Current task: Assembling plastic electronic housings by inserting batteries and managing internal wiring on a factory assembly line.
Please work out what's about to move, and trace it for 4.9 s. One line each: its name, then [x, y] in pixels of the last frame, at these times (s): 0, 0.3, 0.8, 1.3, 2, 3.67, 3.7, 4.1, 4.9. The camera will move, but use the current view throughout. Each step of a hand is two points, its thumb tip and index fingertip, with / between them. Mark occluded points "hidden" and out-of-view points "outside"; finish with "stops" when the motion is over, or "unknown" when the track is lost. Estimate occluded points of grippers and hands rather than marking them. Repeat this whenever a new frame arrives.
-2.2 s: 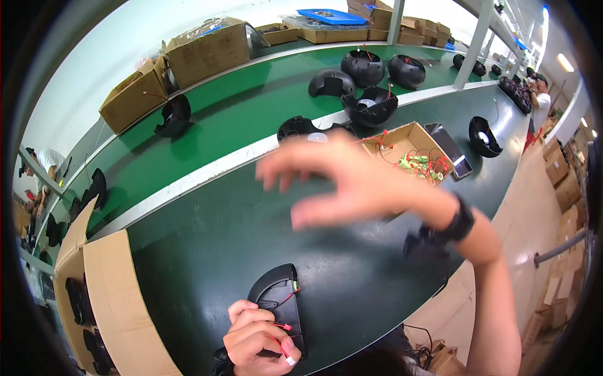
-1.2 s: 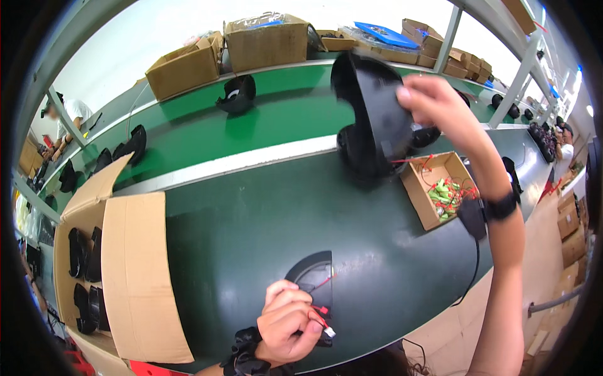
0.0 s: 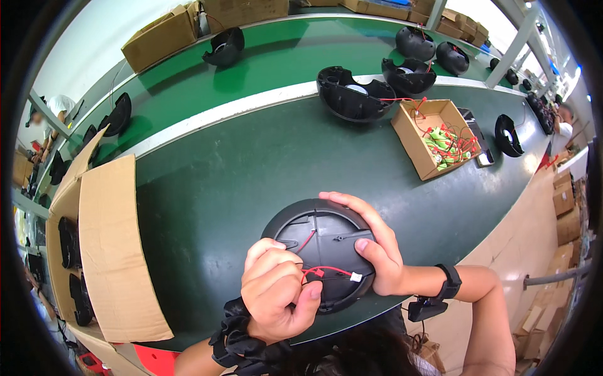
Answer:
black half shell with speaker and wires: [292, 246] [316, 265] [311, 254] [307, 221] [297, 226] [293, 210] [295, 208] [281, 11] [341, 37]
plain black half shell: [346, 254] [367, 277] [359, 271] [355, 251] [345, 248] [343, 226] [346, 222] [325, 5] [366, 39]
left hand: [323, 277]/[299, 295] [329, 291]/[299, 308] [308, 275]/[287, 279] [345, 288]/[288, 190] [344, 293]/[272, 201] [316, 277]/[254, 183] [310, 268]/[244, 178] [270, 246]/[218, 186] [283, 244]/[249, 208]
right hand: [360, 247]/[338, 197] [361, 205]/[324, 212] [344, 196]/[308, 204] [362, 167]/[326, 172] [382, 226]/[334, 172] [347, 269]/[332, 161] [342, 261]/[334, 154] [302, 13]/outside [325, 7]/[321, 1]

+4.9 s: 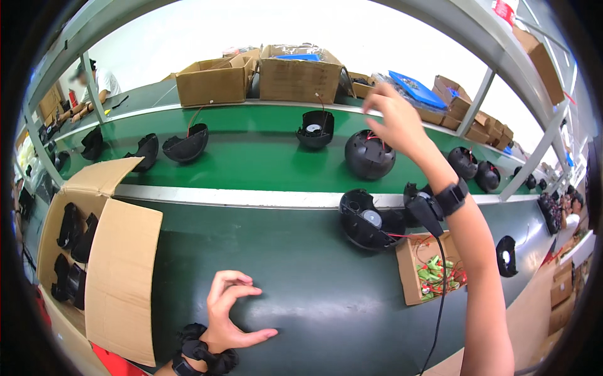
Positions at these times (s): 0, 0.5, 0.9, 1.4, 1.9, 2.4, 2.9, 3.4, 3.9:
black half shell with speaker and wires: [316, 130] [329, 126] [288, 154] [287, 317] [286, 326] [286, 326] [293, 328] [298, 336] [291, 339]
left hand: [279, 328]/[259, 294] [276, 331]/[268, 307] [245, 308]/[247, 296] [285, 334]/[286, 325] [287, 367]/[289, 338] [291, 364]/[295, 340] [306, 371]/[308, 362] outside/[313, 369] outside
right hand: [371, 119]/[370, 112] [322, 133]/[325, 135] [284, 113]/[300, 137] [320, 267]/[299, 289] [322, 357]/[322, 348] [322, 367]/[327, 362] [387, 318]/[388, 283] [431, 260]/[430, 253] [395, 307]/[394, 299]

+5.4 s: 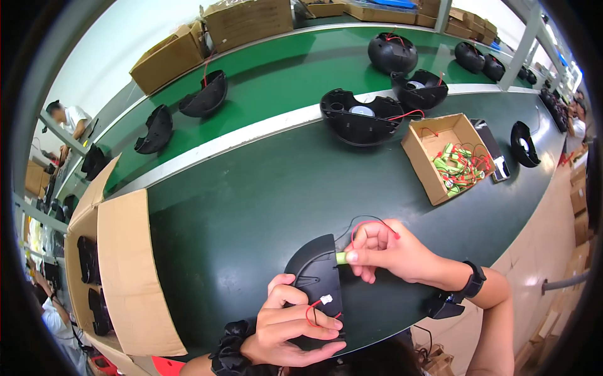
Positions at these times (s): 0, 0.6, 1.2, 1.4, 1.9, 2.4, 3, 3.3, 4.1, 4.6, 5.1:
black half shell with speaker and wires: [316, 282] [314, 284] [315, 295] [313, 287] [314, 279] [306, 288] [305, 291] [295, 287] [221, 264] [219, 262] [253, 255]
green battery with red lead: [345, 258] [342, 262] [343, 283] [342, 273] hidden hidden hidden hidden hidden hidden hidden
plain black half shell: [155, 130] [155, 130] [155, 130] [155, 130] [155, 130] [155, 130] [155, 130] [155, 130] [194, 109] [252, 171] [298, 262]
left hand: [341, 340]/[335, 336] [330, 347]/[322, 340] [328, 342]/[306, 350] [324, 336]/[301, 346] [324, 325]/[303, 340] [324, 331]/[308, 344] [324, 334]/[309, 346] [319, 325]/[302, 341] [277, 274]/[265, 299] [259, 272]/[248, 293] [281, 278]/[267, 302]
right hand: [349, 255]/[353, 258] [344, 270]/[346, 255] [345, 292]/[319, 259] [343, 284]/[324, 251] [341, 335]/[342, 324] [352, 285]/[325, 265] [340, 284]/[319, 264] [336, 278]/[313, 260] [190, 132]/[217, 84] [315, 208]/[269, 93] [314, 313]/[310, 205]

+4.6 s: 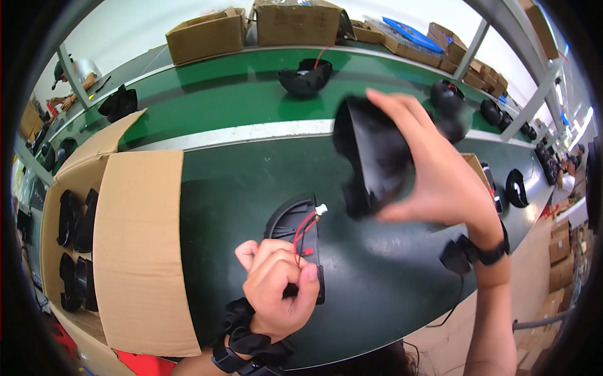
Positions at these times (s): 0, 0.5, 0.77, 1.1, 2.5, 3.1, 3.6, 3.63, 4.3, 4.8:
black half shell with speaker and wires: [294, 244] [307, 246] [308, 246] [307, 245] [339, 270] [258, 92] [264, 80] stops
plain black half shell: [372, 155] [366, 253] [366, 255] [363, 255] [378, 292] [287, 94] [288, 84] stops
black half shell with speaker and wires: [305, 78] [305, 78] [305, 78] [305, 78] [305, 78] [305, 78] [305, 78] [305, 78] [322, 78] [314, 251]
left hand: [313, 263]/[298, 286] [334, 271]/[320, 295] [335, 270]/[322, 295] [335, 270]/[321, 296] [344, 292]/[323, 308] [278, 240]/[274, 231] [289, 245]/[284, 243] [291, 245]/[286, 243] [290, 244]/[286, 239] [328, 298]/[310, 275]
right hand: [378, 206]/[373, 95] [352, 310]/[373, 204] [357, 315]/[372, 204] [356, 314]/[371, 200] [403, 315]/[359, 224] [265, 109]/[307, 78] [283, 102]/[304, 70] [299, 98]/[312, 66] [336, 74]/[341, 73] [330, 225]/[321, 239]

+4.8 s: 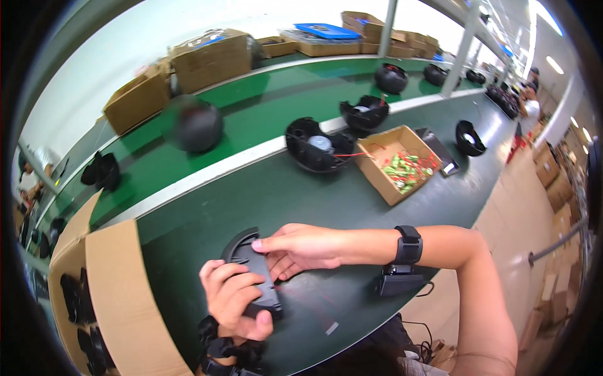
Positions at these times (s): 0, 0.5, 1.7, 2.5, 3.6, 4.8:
black half shell with speaker and wires: [252, 273] [255, 268] [260, 268] [278, 284] [283, 285] [282, 289]
green battery with red lead: hidden hidden [433, 95] [300, 238] [302, 264] [300, 270]
left hand: [273, 309]/[256, 293] [258, 308]/[246, 297] [286, 308]/[280, 305] [275, 315]/[263, 323] [323, 325]/[318, 332] [304, 330]/[298, 338]
right hand: [258, 247]/[260, 261] [404, 147]/[394, 145] [432, 98]/[438, 89] [308, 245]/[297, 233] [305, 273]/[306, 262] [302, 277]/[276, 254]

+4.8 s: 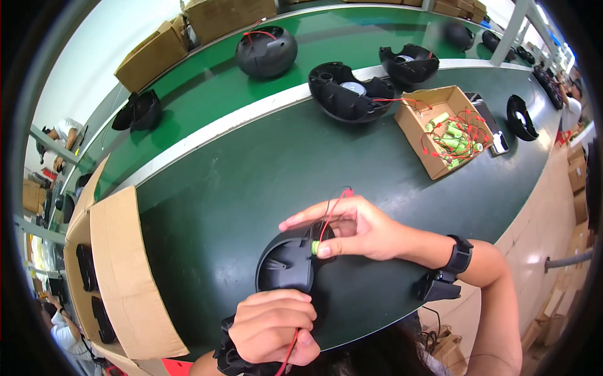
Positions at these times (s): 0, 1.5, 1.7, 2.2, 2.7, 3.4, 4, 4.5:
black half shell with speaker and wires: [290, 273] [295, 269] [305, 268] [319, 269] [333, 279] [299, 276] [267, 269] [236, 242]
green battery with red lead: [317, 247] [321, 251] [333, 252] hidden hidden [328, 261] [282, 237] [244, 213]
left hand: [309, 323]/[301, 330] [297, 318]/[294, 322] [311, 310]/[303, 326] [335, 329]/[326, 339] [347, 337]/[331, 354] [303, 313]/[299, 327] [274, 284]/[266, 304] [255, 262]/[252, 276]
right hand: [318, 256]/[291, 225] [357, 274]/[355, 261] [350, 309]/[346, 297] [331, 308]/[334, 311] [324, 316]/[321, 303] [329, 276]/[294, 242] [289, 249]/[249, 232] [213, 86]/[228, 62]

